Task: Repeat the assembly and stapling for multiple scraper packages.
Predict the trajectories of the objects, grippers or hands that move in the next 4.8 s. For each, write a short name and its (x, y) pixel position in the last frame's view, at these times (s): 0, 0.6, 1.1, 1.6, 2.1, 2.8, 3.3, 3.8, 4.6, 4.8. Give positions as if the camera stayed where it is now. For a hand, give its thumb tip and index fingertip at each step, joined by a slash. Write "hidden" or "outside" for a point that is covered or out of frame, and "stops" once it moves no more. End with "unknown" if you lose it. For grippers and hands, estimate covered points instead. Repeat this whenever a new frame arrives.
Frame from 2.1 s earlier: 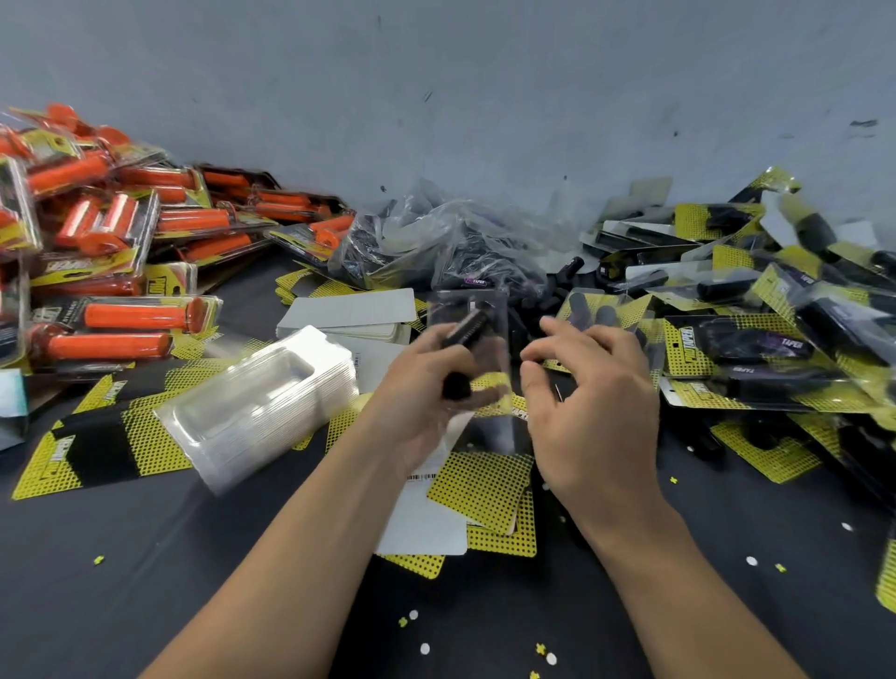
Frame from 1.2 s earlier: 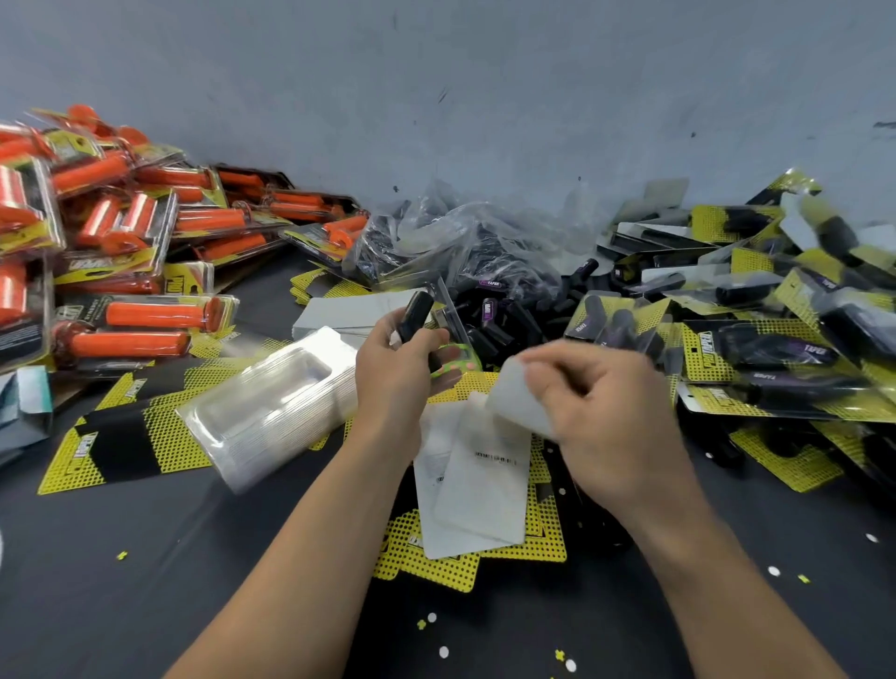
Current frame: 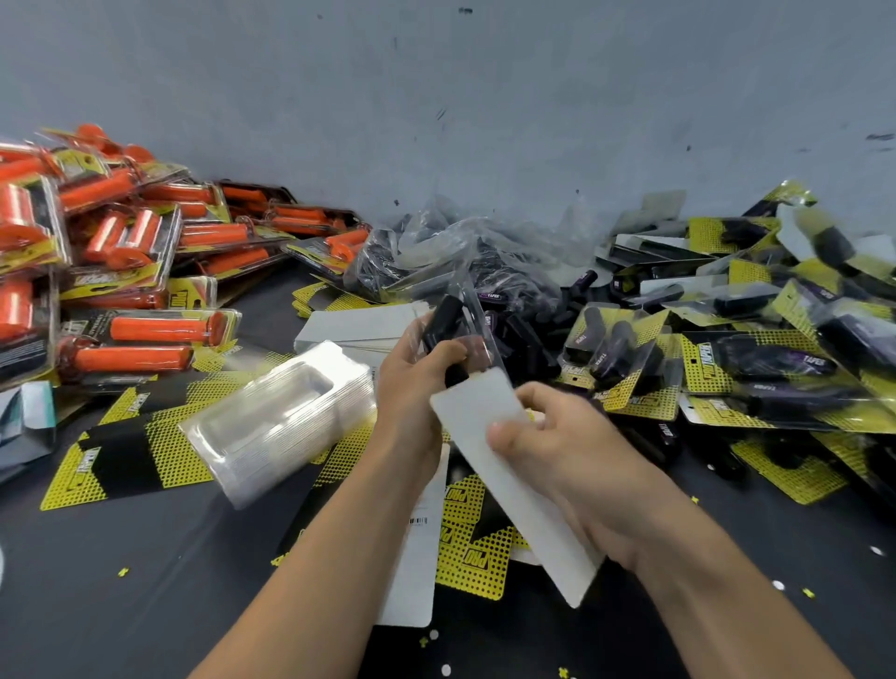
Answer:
clear blister shell with black part: (459, 329) (463, 333) (458, 338) (479, 328) (484, 333) (511, 332) (517, 332) (530, 323) (501, 351) (494, 358)
yellow and black backing card with white back: (515, 483) (528, 466) (516, 471) (521, 461) (525, 476) (551, 466) (556, 463) (560, 443) (507, 394) (521, 371)
left hand: (463, 355)/(455, 315) (466, 353)/(465, 318) (460, 351)/(458, 328) (475, 343)/(451, 317) (496, 360)/(451, 317) (492, 361)/(483, 332) (505, 403)/(495, 342) (536, 406)/(489, 320) (452, 339)/(453, 336) (434, 327)/(438, 334)
right hand: (485, 423)/(486, 412) (534, 401)/(517, 409) (523, 399)/(516, 396) (549, 388)/(542, 414) (527, 394)/(524, 393) (555, 380)/(556, 387) (560, 377)/(570, 384) (560, 354)/(593, 409) (520, 414)/(529, 383) (551, 396)/(561, 381)

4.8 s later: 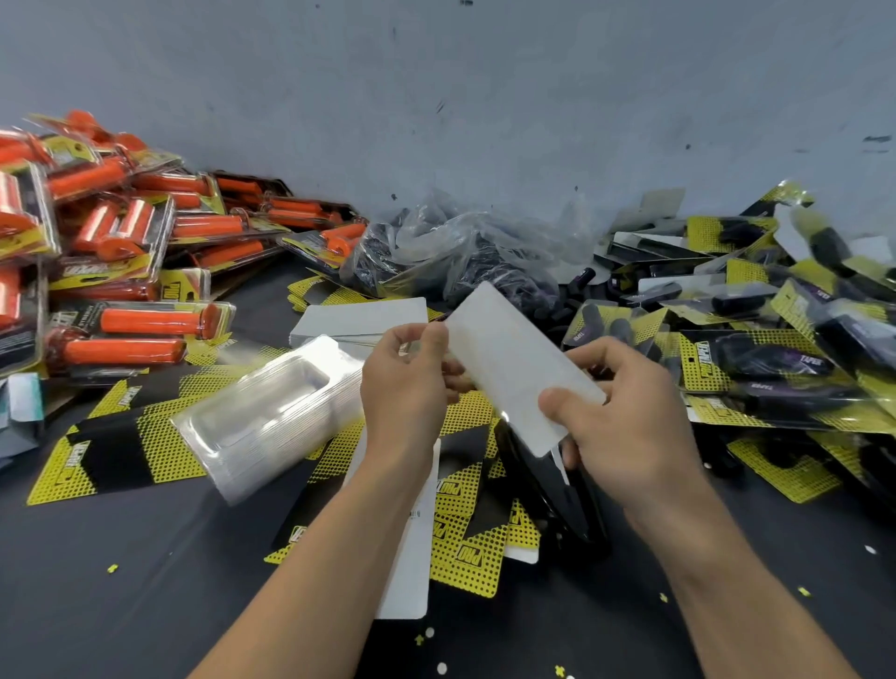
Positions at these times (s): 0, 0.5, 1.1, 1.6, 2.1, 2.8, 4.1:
clear blister shell with black part: (493, 353) (475, 370) (487, 362) (448, 355) (460, 348) (474, 337) (444, 343)
yellow and black backing card with white back: (521, 367) (468, 368) (492, 362) (448, 355) (464, 348) (475, 334) (445, 343)
black stapler: (560, 501) (560, 501) (560, 501) (539, 465) (557, 437) (527, 435) (573, 452)
left hand: (432, 322)/(436, 329) (464, 345)/(466, 341) (480, 341)/(498, 342) (441, 337)/(446, 337) (450, 328)/(464, 324) (468, 333)/(479, 318) (433, 325)/(450, 323)
right hand: (550, 392)/(560, 377) (475, 453)/(483, 434) (520, 419)/(519, 391) (509, 455)/(561, 431) (559, 504)/(542, 405) (528, 495)/(505, 425) (551, 474)/(530, 433)

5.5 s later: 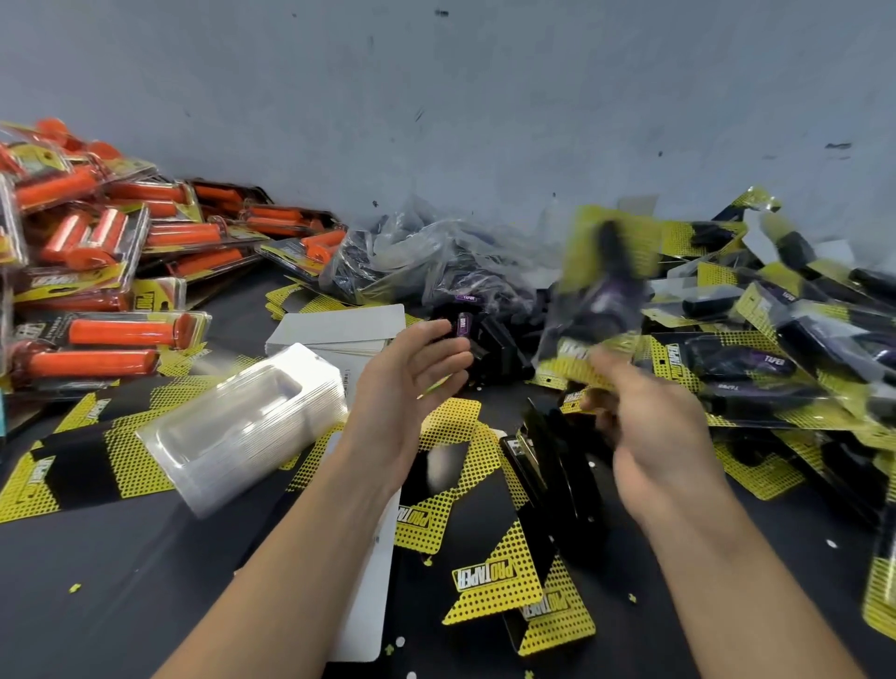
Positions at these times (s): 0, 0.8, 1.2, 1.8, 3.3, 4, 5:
clear blister shell with black part: (602, 297) (720, 364) stops
yellow and black backing card with white back: (602, 297) (714, 364) stops
black stapler: (557, 479) (559, 429) (566, 447) (580, 485) stops
clear blister shell: hidden hidden hidden hidden (421, 357) (453, 350) (415, 346)
left hand: (436, 329)/(454, 330) (396, 361)/(400, 336) (399, 376)/(408, 340) (406, 376)/(428, 351) (361, 342)/(373, 338) (453, 365)/(474, 340) (391, 344)/(438, 342)
right hand: (576, 351)/(568, 360) (563, 426)/(542, 364) (553, 433)/(527, 388) (465, 455)/(445, 448) (431, 403)/(450, 353) (498, 405)/(514, 360) (491, 358)/(479, 330)

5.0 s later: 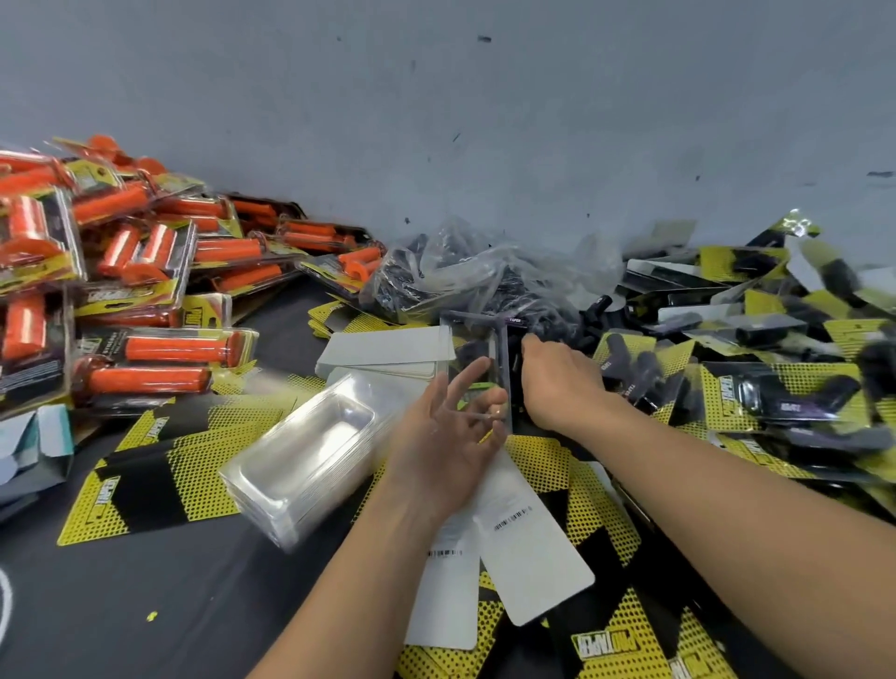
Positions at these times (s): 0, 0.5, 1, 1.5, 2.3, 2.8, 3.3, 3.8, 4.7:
clear blister shell: (476, 371) (489, 361) (520, 358) (540, 380) (477, 374) (484, 367) (485, 375) (471, 370) (465, 369)
black angled part with purple label: hidden (574, 330) (523, 395) (523, 433) (450, 381) (460, 384) (463, 383) (455, 383) (448, 383)
yellow and black backing card with barcode: (525, 539) (525, 539) (525, 539) (525, 539) (508, 547) (599, 438) (563, 542) (586, 384) (521, 474)
left hand: (453, 368)/(498, 368) (462, 365)/(507, 363) (493, 379)/(535, 385) (546, 439)/(564, 394) (469, 399)/(463, 362) (472, 401)/(469, 358) (479, 402)/(478, 364) (468, 402)/(459, 365) (463, 401)/(460, 370)
right hand: (545, 383)/(531, 353) (602, 329)/(581, 315) (551, 391)/(554, 376) (537, 406)/(528, 379) (515, 632)/(465, 498) (591, 364)/(594, 350) (510, 453)/(495, 483) (606, 370)/(605, 360) (512, 471)/(532, 443)

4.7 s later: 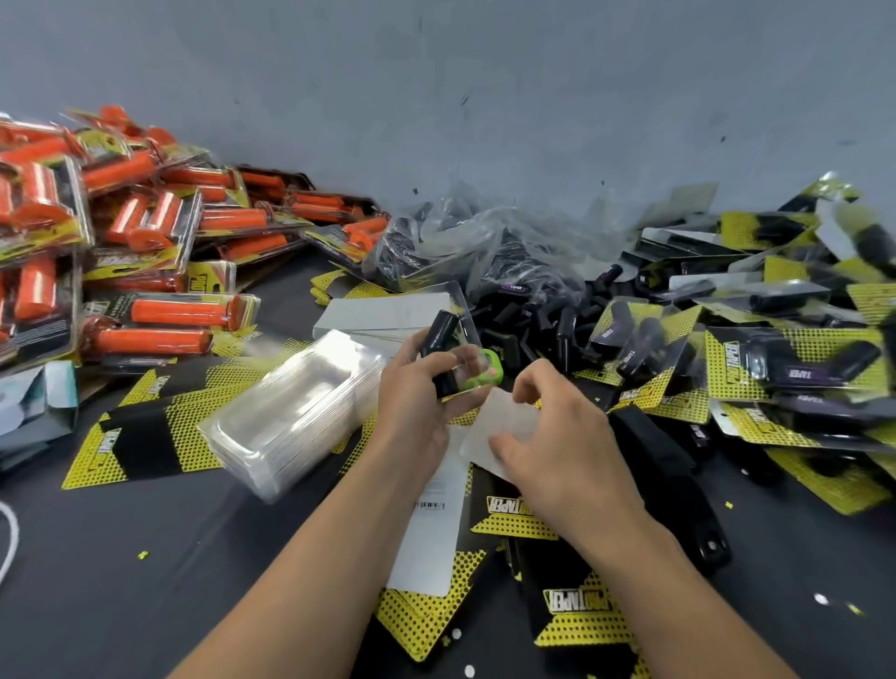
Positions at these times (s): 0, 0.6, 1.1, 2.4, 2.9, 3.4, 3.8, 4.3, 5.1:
clear blister shell: (456, 333) (460, 336) (473, 326) (499, 332) (507, 341) (507, 340) (509, 335) (501, 336) (516, 323)
black angled part with purple label: (440, 347) (442, 350) (454, 344) (490, 340) (499, 348) (503, 353) (504, 346) (494, 349) (516, 331)
yellow and black backing card with barcode: (498, 431) (519, 493) (531, 479) (535, 466) (534, 479) (537, 476) (542, 467) (543, 473) (540, 445)
left hand: (454, 364)/(452, 334) (453, 360)/(460, 340) (471, 363)/(481, 337) (486, 364)/(467, 332) (479, 376)/(484, 345) (485, 385)/(506, 367) (475, 398)/(504, 367) (474, 389)/(470, 347) (499, 401)/(494, 341)
right hand: (498, 433)/(517, 404) (501, 399)/(523, 405) (524, 388)/(520, 409) (563, 374)/(558, 426) (507, 393)/(537, 420) (535, 386)/(543, 413) (546, 374)/(545, 415) (501, 416)/(527, 412) (522, 374)/(533, 413)

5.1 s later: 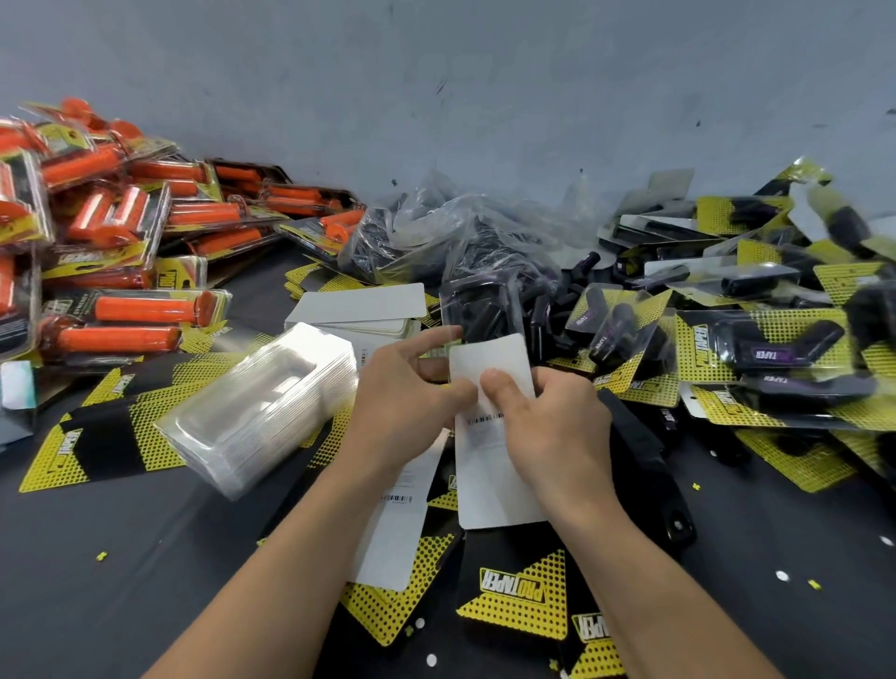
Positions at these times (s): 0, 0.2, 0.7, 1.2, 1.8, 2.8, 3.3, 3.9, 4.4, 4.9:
clear blister shell: (483, 311) (483, 304) (445, 297) (422, 373) (442, 380) (498, 387) (504, 379) (464, 359) (455, 366) (462, 359)
black angled part with purple label: (483, 319) (481, 310) hidden hidden hidden hidden hidden (468, 361) (451, 355) (453, 352)
yellow and black backing card with barcode: (494, 431) (476, 416) (452, 398) (424, 376) (448, 386) (498, 387) (504, 379) (464, 365) (458, 369) (463, 361)
left hand: (467, 390)/(463, 330) (464, 352)/(454, 353) (450, 348)/(427, 319) (401, 319)/(412, 338) (444, 368)/(429, 323) (419, 359)/(420, 340) (435, 352)/(436, 341) (392, 330)/(424, 361) (440, 350)/(453, 338) (441, 339)/(463, 345)
right hand: (489, 362)/(501, 401) (488, 352)/(487, 408) (453, 394)/(437, 401) (443, 441)/(451, 464) (472, 414)/(456, 418) (512, 354)/(528, 363) (527, 341)/(544, 382) (507, 383)/(499, 393) (479, 398)/(486, 373) (488, 411)/(482, 382)

